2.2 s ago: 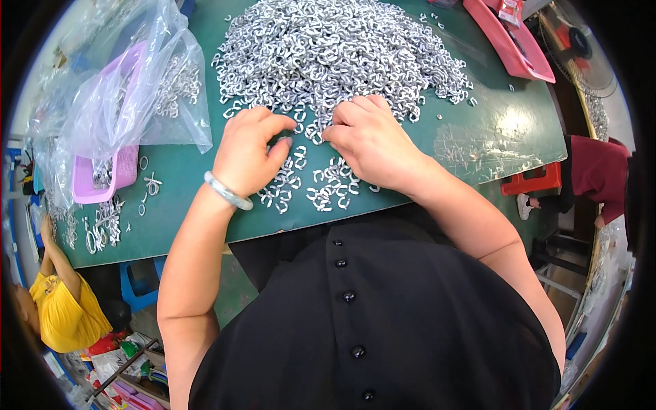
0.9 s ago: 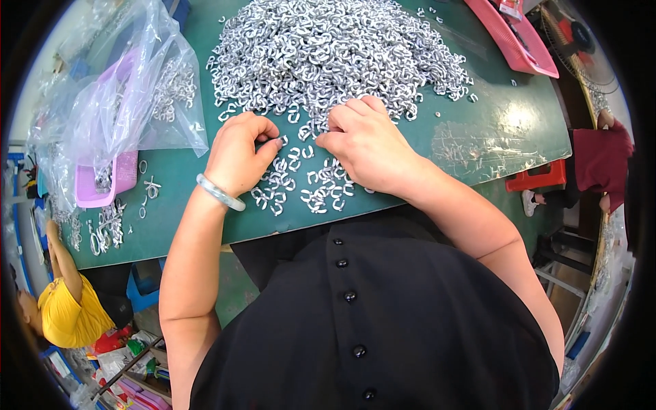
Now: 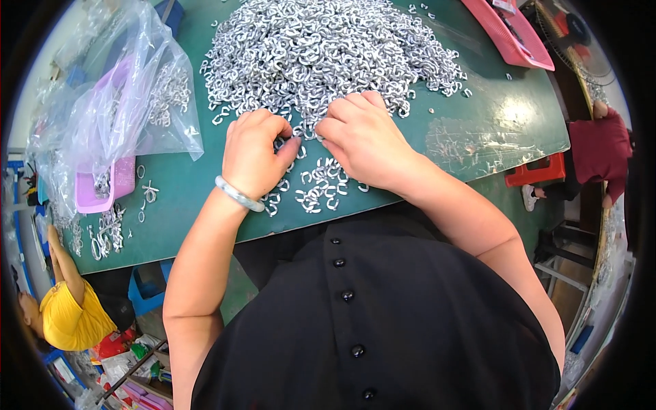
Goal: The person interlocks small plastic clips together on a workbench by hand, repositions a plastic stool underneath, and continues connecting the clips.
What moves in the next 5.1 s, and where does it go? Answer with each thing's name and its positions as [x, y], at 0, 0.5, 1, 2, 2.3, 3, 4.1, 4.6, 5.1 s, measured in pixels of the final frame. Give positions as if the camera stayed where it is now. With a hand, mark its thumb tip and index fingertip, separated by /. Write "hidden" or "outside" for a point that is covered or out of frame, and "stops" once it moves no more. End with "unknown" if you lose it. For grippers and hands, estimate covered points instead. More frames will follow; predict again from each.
small white C-shaped clip: hidden hidden hidden hidden hidden [304, 153] [296, 147] [307, 153] [318, 157]
left hand: [287, 142]/[285, 136] [273, 149]/[274, 146] [276, 156]/[281, 152] [301, 162]/[303, 150] [297, 158]/[299, 137] [300, 162]/[295, 157] [293, 156]/[288, 150] [306, 162]/[298, 154] [312, 165]/[310, 159]
right hand: [332, 140]/[330, 140] [334, 147]/[334, 143] [339, 155]/[330, 152] [329, 151]/[327, 150] [325, 153]/[328, 153] [313, 148]/[315, 146] [307, 149]/[304, 147] [315, 153]/[310, 151] [322, 150]/[311, 154]

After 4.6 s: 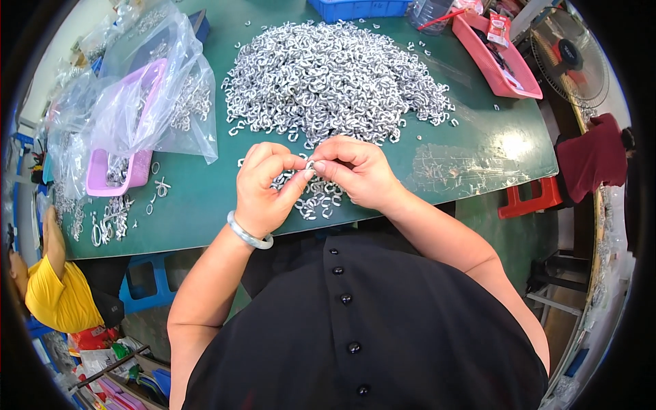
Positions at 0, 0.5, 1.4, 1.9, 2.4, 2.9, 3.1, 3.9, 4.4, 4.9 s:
small white C-shaped clip: [310, 166] [318, 169] [321, 172] [325, 177] [325, 177] [327, 178] [327, 178] [326, 180] [325, 180] [304, 162]
left hand: [308, 173]/[302, 166] [313, 176]/[312, 170] [310, 185]/[320, 176] [313, 195]/[323, 183] [311, 195]/[322, 184] [310, 204]/[327, 184] [311, 203]/[327, 185] [318, 191]/[322, 184] [319, 189]/[320, 183] [290, 158]/[297, 158]
right hand: [316, 167]/[312, 165] [322, 164]/[312, 167] [329, 170]/[322, 172] [330, 176]/[327, 182] stops

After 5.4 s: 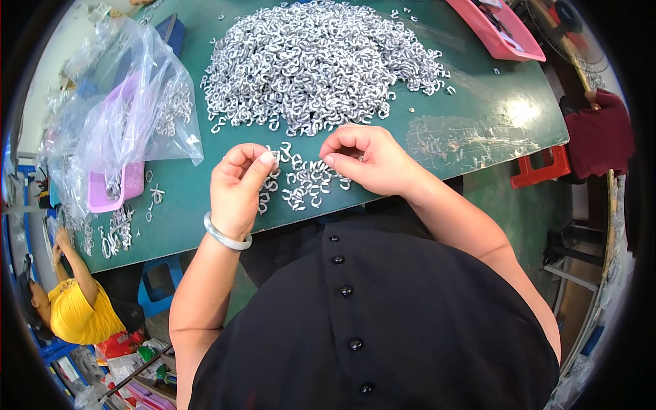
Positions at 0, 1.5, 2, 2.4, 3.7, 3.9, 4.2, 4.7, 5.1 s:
handful of white plastic clips: [310, 184] [294, 178] [290, 174] [293, 169] [236, 126] [139, 76] [109, 83] hidden hidden
small bunch of white plastic clips: hidden hidden hidden hidden [292, 169] [292, 169] [292, 169] [291, 179] [307, 192]
left hand: [264, 158]/[265, 156] [312, 198]/[293, 145] [300, 180]/[291, 148] [301, 174]/[294, 157] [253, 104]/[258, 113] [164, 55]/[173, 64] [127, 69]/[129, 73] [223, 226]/[235, 233] [297, 199]/[329, 196]
right hand: [326, 165]/[325, 160] [318, 186]/[307, 157] [309, 186]/[299, 149] [313, 174]/[311, 159] [253, 108]/[249, 107] [158, 62]/[163, 60] [113, 80]/[119, 73] [246, 183]/[240, 160] [298, 206]/[291, 196]

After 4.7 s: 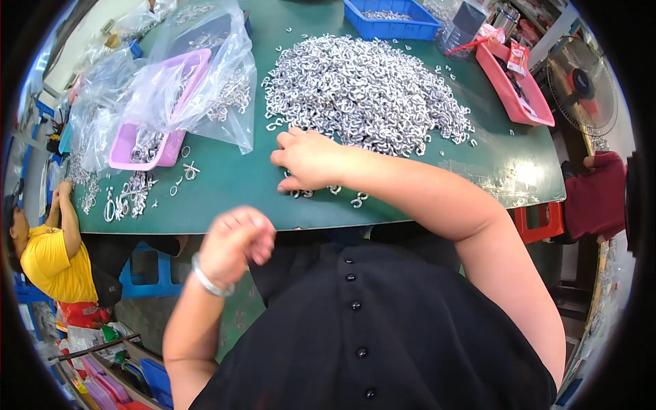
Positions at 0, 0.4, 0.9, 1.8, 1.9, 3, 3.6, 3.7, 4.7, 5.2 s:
small bunch of white plastic clips: [328, 190] [340, 205] [334, 232] [328, 244] [330, 243] [197, 188] hidden hidden hidden hidden
left hand: [259, 216]/[268, 227] [323, 212]/[353, 214] [324, 211]/[349, 206] [330, 218]/[349, 213] [327, 214]/[348, 211] [174, 154]/[196, 145] [230, 144]/[237, 114] [262, 198]/[273, 168] [271, 212]/[271, 172] [266, 214]/[265, 176]
right hand: [282, 185]/[281, 163] [328, 216]/[324, 206] [345, 219]/[341, 204] [323, 223]/[319, 214] [316, 221]/[315, 215] [426, 190]/[426, 181] [452, 184]/[454, 176] unknown

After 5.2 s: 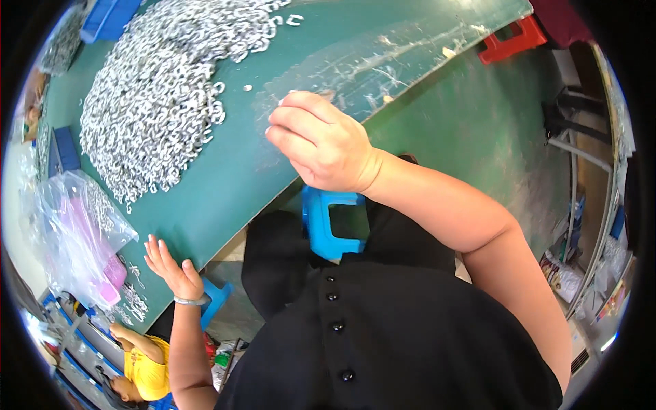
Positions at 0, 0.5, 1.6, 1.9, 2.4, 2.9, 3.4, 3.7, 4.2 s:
light blue plastic stool: [330, 223] [330, 223] [330, 223] [330, 223] [355, 244] [331, 249] [277, 244] hidden hidden
left hand: [185, 259]/[160, 238] [308, 209]/[306, 196] [287, 164]/[285, 157] [289, 168]/[288, 162] [294, 226]/[293, 215] [118, 309]/[94, 298] [161, 292]/[147, 275] [193, 251]/[161, 231] [175, 245]/[148, 224]
right hand: [294, 138]/[277, 128] [428, 179]/[428, 173] [409, 212]/[408, 200] [408, 211]/[407, 198] [374, 234]/[372, 231] [350, 264]/[347, 276] [296, 233]/[300, 241] [304, 197]/[296, 188] [296, 187]/[296, 179]

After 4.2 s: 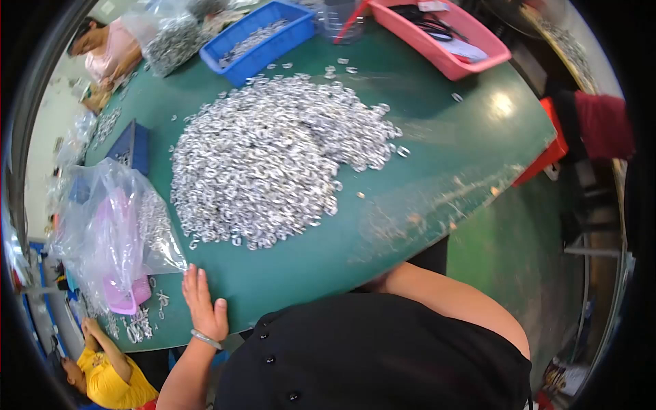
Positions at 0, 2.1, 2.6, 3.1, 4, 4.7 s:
left hand: [220, 299]/[200, 269] outside [240, 342]/[233, 335] [238, 332]/[237, 330] [239, 316]/[235, 307] [238, 280]/[235, 271]
right hand: [341, 285]/[340, 279] [458, 245]/[457, 227] [449, 254]/[439, 233] [445, 326]/[432, 317] [358, 191]/[362, 183] [475, 241]/[475, 240]

